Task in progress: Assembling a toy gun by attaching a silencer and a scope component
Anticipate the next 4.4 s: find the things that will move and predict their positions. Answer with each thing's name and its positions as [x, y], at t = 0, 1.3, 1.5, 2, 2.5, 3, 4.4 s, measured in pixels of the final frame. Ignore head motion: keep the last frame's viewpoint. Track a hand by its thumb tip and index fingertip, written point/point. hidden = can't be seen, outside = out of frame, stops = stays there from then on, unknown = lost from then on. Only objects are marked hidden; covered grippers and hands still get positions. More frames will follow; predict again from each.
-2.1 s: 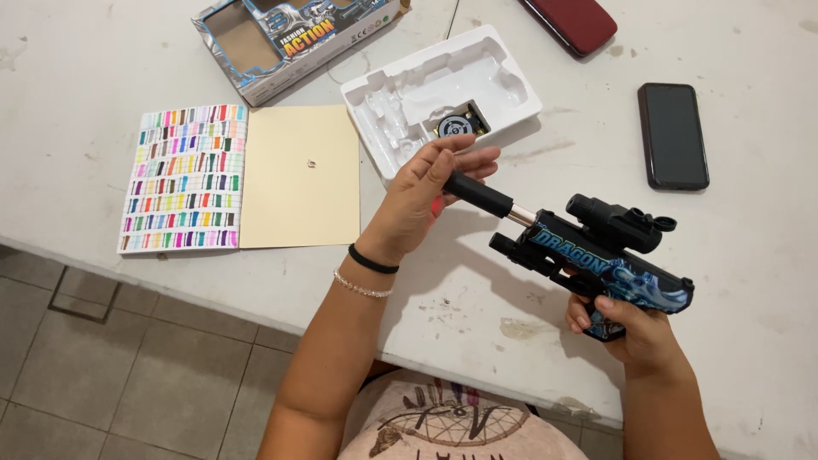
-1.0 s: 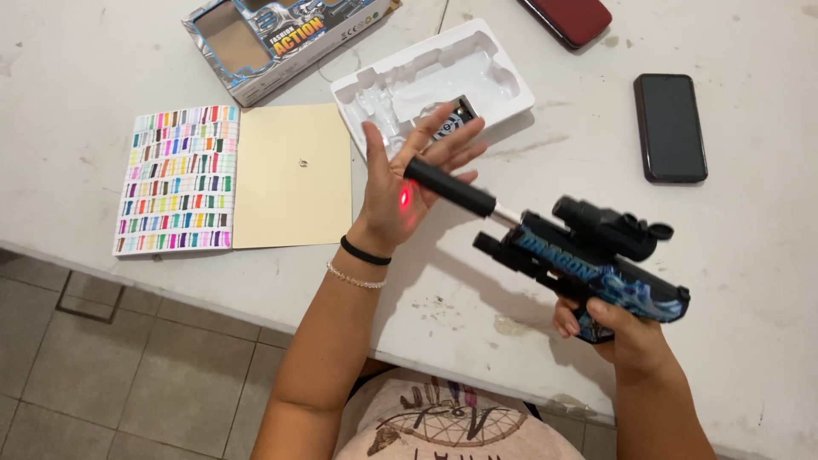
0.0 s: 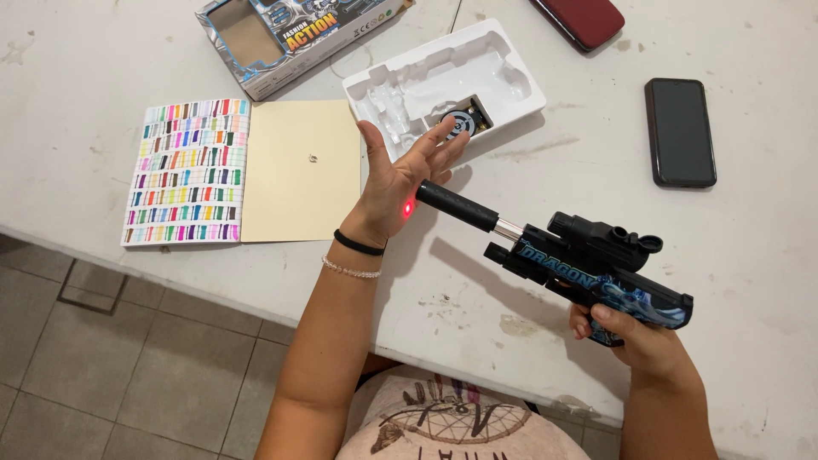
black and blue Dragon toy gun: [598, 284] [595, 287] [595, 287] [603, 281] [594, 278] [580, 287] [568, 297]
black silencer with silver stem: [463, 208] [459, 212] [461, 211] [466, 204] [469, 205] [488, 153] [525, 146]
small black sight attachment: [515, 262] [512, 265] [513, 264] [518, 260] [513, 258] hidden [571, 216]
left hand: [359, 129]/[455, 117] [364, 130]/[461, 121] [366, 131]/[461, 122] [365, 131]/[461, 121] [466, 164]/[473, 141] [609, 313]/[576, 205] [529, 313]/[536, 219]
right hand: [598, 308]/[579, 283] [594, 309]/[576, 285] [593, 310]/[577, 285] [597, 308]/[577, 286] [590, 303]/[576, 273] [564, 300]/[565, 298] [577, 296]/[584, 276]

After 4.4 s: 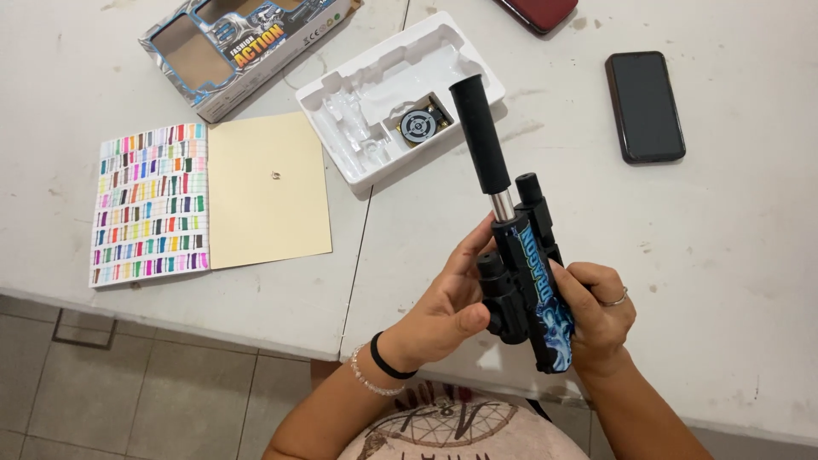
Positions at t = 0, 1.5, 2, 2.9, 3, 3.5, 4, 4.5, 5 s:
black and blue Dragon toy gun: [537, 291] [568, 255] [530, 267] [522, 260] [523, 260] [475, 267] [445, 267] [451, 270] [452, 273]
black silencer with silver stem: [482, 141] [438, 167] [414, 161] [393, 161] [398, 156] [474, 123] [539, 146] [535, 148] [551, 157]
small black sight attachment: [536, 207] [482, 243] [451, 246] [435, 246] [438, 242] [504, 202] [516, 234] [530, 223] [531, 230]
left hand: [492, 317]/[494, 218] [456, 250]/[464, 201] [515, 278]/[520, 248] [437, 237]/[448, 221] [440, 233]/[451, 217] [492, 297]/[472, 223] [452, 279]/[438, 236] [473, 286]/[442, 270] [466, 289]/[429, 275]
right hand: [550, 287]/[554, 266] [567, 279]/[545, 284] [535, 294]/[504, 252] [517, 320]/[487, 281] [516, 320]/[490, 278] [468, 356]/[504, 267] [490, 237]/[497, 213] [509, 216]/[508, 205] [520, 227]/[516, 215]

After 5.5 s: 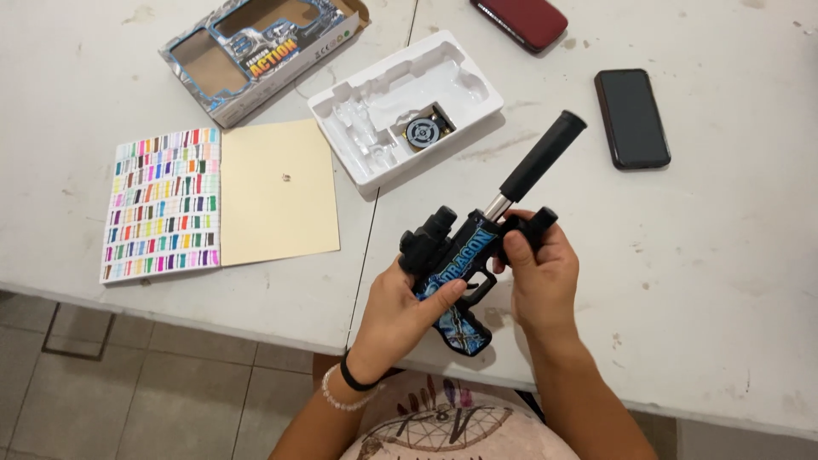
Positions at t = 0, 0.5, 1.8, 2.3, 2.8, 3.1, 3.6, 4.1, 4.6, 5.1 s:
black and blue Dragon toy gun: [452, 271] [442, 273] [441, 278] [422, 263] [416, 253] [443, 243] [512, 245] [502, 245] [435, 303] [384, 246]
black silencer with silver stem: [541, 161] [528, 173] [559, 198] [497, 146] [473, 130] [437, 96] [402, 148] [402, 163] [348, 183] [427, 142]
small black sight attachment: [530, 233] [515, 240] [529, 237] [483, 247] [481, 242] stops
left hand: [469, 281]/[443, 261] [459, 280]/[440, 260] [455, 289]/[424, 268] [435, 270]/[425, 240] [417, 260]/[407, 225] [432, 266]/[421, 226] [396, 245]/[408, 243] [448, 257]/[456, 234] [358, 280]/[427, 235] [448, 250]/[393, 196]
right hand: [511, 229]/[514, 213] [505, 228]/[499, 223] [543, 210]/[520, 215] [465, 256]/[482, 234] [513, 226]/[518, 221] [463, 291]/[477, 252] [518, 279]/[494, 267] [525, 276]/[489, 297] [454, 311]/[453, 298] [464, 257]/[497, 227]

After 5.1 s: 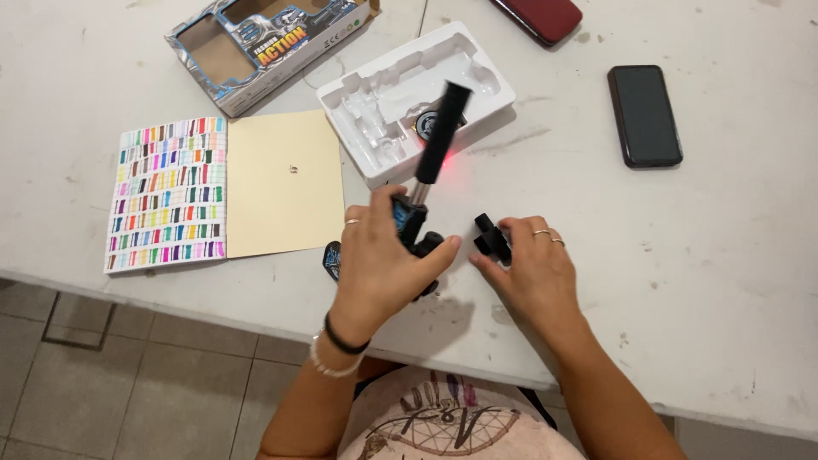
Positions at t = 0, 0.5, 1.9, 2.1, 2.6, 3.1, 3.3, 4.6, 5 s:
black and blue Dragon toy gun: [394, 243] [395, 274] [395, 265] [395, 265] [425, 242] [440, 271] [452, 278] [475, 271] [474, 286]
black silencer with silver stem: [440, 138] [496, 207] [504, 211] [504, 211] [483, 148] [356, 141] [367, 151] [320, 244] [326, 234]
small black sight attachment: [493, 239] [524, 242] [506, 251] [548, 215] [535, 232] [528, 231] stops
left hand: [460, 248]/[404, 192] [487, 279]/[438, 213] [490, 266]/[483, 253] [488, 290]/[461, 225] [469, 263]/[439, 193] [374, 231]/[397, 199] [348, 213]/[410, 189] [259, 223]/[282, 250] [280, 180]/[291, 230]
right hand: [472, 255]/[506, 225] [543, 242]/[498, 239] [527, 261]/[501, 242] [539, 233]/[568, 213] [515, 247]/[552, 230] [456, 295]/[462, 259] [467, 302]/[473, 268] [495, 299]/[475, 276] [476, 311]/[480, 293]

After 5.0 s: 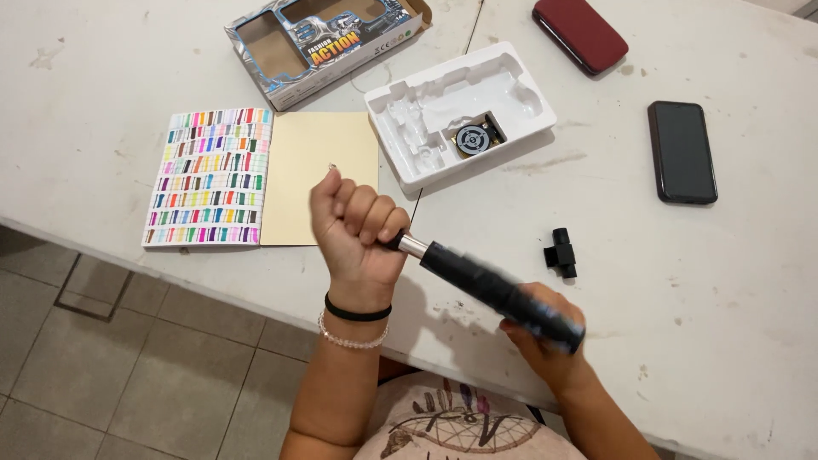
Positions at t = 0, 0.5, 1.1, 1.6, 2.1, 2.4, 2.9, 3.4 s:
black and blue Dragon toy gun: [504, 296] [521, 274] [536, 262] [591, 241] [564, 256] [541, 274] [505, 277] [503, 295]
black silencer with silver stem: [371, 227] [374, 220] [394, 217] [406, 176] [485, 216] [489, 220] hidden hidden
left hand: [337, 170]/[341, 219] [361, 189]/[369, 195] [410, 191]/[403, 188] [419, 186]/[414, 170] [463, 229]/[480, 204] [448, 197]/[418, 147] [496, 256]/[492, 231] [514, 287]/[508, 244]
right hand: [505, 320]/[509, 303] [535, 294]/[517, 301] [555, 280]/[538, 293] [612, 265]/[587, 275] [589, 274]/[565, 292] [553, 291]/[536, 292] [663, 329]/[557, 260] [547, 280]/[544, 269]

